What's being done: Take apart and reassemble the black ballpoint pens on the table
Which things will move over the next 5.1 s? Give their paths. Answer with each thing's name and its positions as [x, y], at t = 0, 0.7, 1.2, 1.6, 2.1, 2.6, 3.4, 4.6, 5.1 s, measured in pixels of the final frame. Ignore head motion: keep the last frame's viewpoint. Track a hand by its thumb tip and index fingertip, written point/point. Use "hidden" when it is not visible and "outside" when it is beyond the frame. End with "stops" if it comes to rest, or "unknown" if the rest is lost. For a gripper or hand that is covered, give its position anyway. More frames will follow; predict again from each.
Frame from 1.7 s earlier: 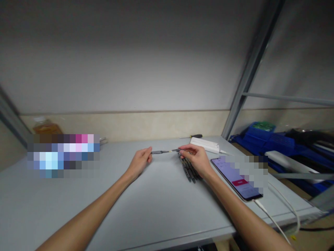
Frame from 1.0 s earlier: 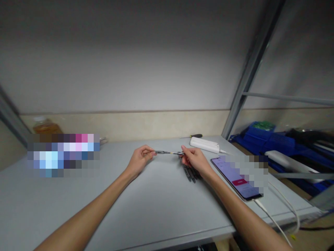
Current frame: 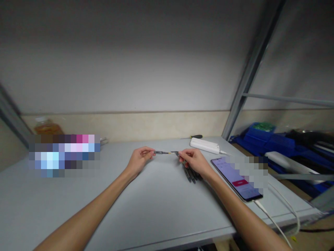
black ballpoint pen: [169, 153] [170, 155] [170, 154] [173, 155] [171, 152] [171, 152] [188, 155] [197, 158] [196, 158]
left hand: [156, 152]/[155, 152] [158, 153]/[156, 154] [155, 153]/[156, 153] [157, 154]/[159, 156] [158, 152]/[158, 153] [159, 152]/[159, 152] [168, 163]/[168, 165] [160, 160]/[159, 165] [159, 161]/[159, 165]
right hand: [178, 152]/[178, 158] [177, 155]/[180, 162] [178, 152]/[182, 161] [181, 151]/[186, 159] [179, 151]/[180, 158] [180, 151]/[179, 158] [189, 142]/[189, 139] [194, 141]/[194, 136] [193, 141]/[192, 136]

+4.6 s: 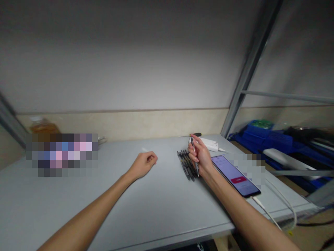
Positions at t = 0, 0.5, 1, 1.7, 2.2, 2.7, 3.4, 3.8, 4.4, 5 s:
black ballpoint pen: [195, 156] [195, 156] [194, 156] [176, 154] hidden hidden hidden hidden hidden hidden
bunch of black pens: [188, 165] [188, 165] [188, 165] [188, 165] [190, 164] [186, 163] [182, 161] [180, 160] [169, 147] [159, 153]
left hand: [158, 159]/[157, 164] [157, 159]/[157, 164] [158, 160]/[157, 164] [158, 160]/[157, 165] [158, 160]/[157, 165] [158, 160]/[157, 166] [158, 161]/[158, 166] [158, 161]/[157, 166] [163, 168]/[163, 158] [169, 172]/[170, 158]
right hand: [192, 139]/[192, 134] [191, 139]/[191, 134] [190, 139]/[190, 134] [174, 152]/[174, 142] [175, 161]/[181, 147] [177, 163]/[187, 148] [182, 167]/[182, 150] [180, 166]/[180, 154] [166, 148]/[167, 137] [152, 153]/[158, 138]

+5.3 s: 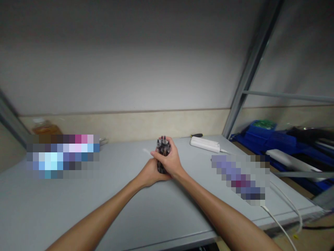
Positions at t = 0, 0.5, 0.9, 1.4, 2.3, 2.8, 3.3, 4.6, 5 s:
bunch of black pens: [163, 155] [162, 156] [161, 156] [161, 156] [162, 157] [164, 161] [161, 156] [148, 167] [136, 164]
left hand: [172, 177]/[172, 159] [170, 175]/[170, 154] [169, 172]/[171, 156] [167, 167]/[169, 155] [167, 174]/[170, 161] [170, 172]/[168, 165] unknown
right hand: [152, 152]/[161, 140] [150, 154]/[159, 140] [147, 159]/[158, 138] [145, 162]/[156, 139] [153, 152]/[159, 140] [166, 146]/[169, 141] [154, 156]/[155, 143] [151, 155]/[158, 147] [150, 165]/[153, 151]

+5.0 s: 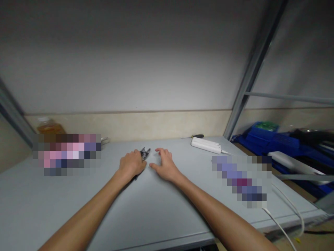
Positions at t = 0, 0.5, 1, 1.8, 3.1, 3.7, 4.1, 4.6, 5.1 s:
bunch of black pens: [138, 164] [138, 164] [136, 168] [132, 169] stops
black ballpoint pen: hidden hidden [150, 166] [151, 173] [168, 154] [172, 164] [170, 163] [170, 160] [169, 160]
left hand: [143, 161]/[138, 157] [151, 163]/[136, 156] [153, 171]/[147, 153] [148, 158]/[150, 156] [149, 157]/[152, 149] [171, 166]/[168, 164] [168, 162]/[164, 168] [164, 159]/[166, 161] [163, 158]/[164, 165]
right hand: [151, 165]/[155, 151] [151, 169]/[151, 155] [154, 167]/[150, 166] [158, 167]/[147, 166] [172, 156]/[169, 157] [170, 169]/[174, 175] [171, 163]/[173, 165] [176, 160]/[176, 162] [174, 160]/[176, 162]

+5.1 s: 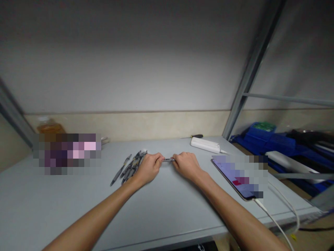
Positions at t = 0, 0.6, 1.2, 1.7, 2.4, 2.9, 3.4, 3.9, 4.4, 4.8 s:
black ballpoint pen: [169, 160] [168, 156] [169, 153] [170, 153] [170, 148] [170, 149] [168, 144] [168, 144] [168, 148] [169, 150]
left hand: [163, 158]/[164, 165] [162, 157]/[164, 159] [158, 152]/[159, 158] [157, 151]/[156, 159] [159, 151]/[157, 147] [155, 147]/[154, 158] [150, 144]/[150, 155] [150, 144]/[149, 155] [154, 146]/[151, 157] [156, 149]/[154, 158]
right hand: [174, 160]/[175, 161] [170, 158]/[173, 160] [175, 154]/[176, 160] [177, 153]/[177, 154] [178, 146]/[178, 148] [179, 148]/[177, 146] [184, 143]/[183, 141] [185, 142]/[185, 142] [179, 148]/[178, 146] [176, 150]/[177, 153]

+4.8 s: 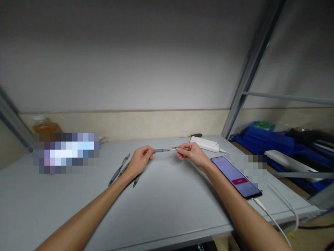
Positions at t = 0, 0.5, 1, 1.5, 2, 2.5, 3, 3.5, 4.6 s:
black ballpoint pen: [168, 150] [166, 147] [167, 148] [168, 148] [167, 149] [170, 148] [171, 152] [183, 153] [192, 159]
left hand: [155, 149]/[152, 157] [154, 149]/[153, 149] [157, 150]/[154, 150] [157, 150]/[154, 150] [156, 148]/[153, 152] [158, 152]/[157, 152] [159, 160]/[162, 162] [174, 175]/[178, 168] [148, 156]/[145, 155]
right hand: [175, 149]/[176, 152] [176, 146]/[176, 146] [175, 148]/[175, 148] [176, 149]/[176, 148] [174, 150]/[175, 151] [178, 143]/[180, 150] [178, 146]/[182, 153] [184, 138]/[182, 140] [194, 136]/[198, 147]

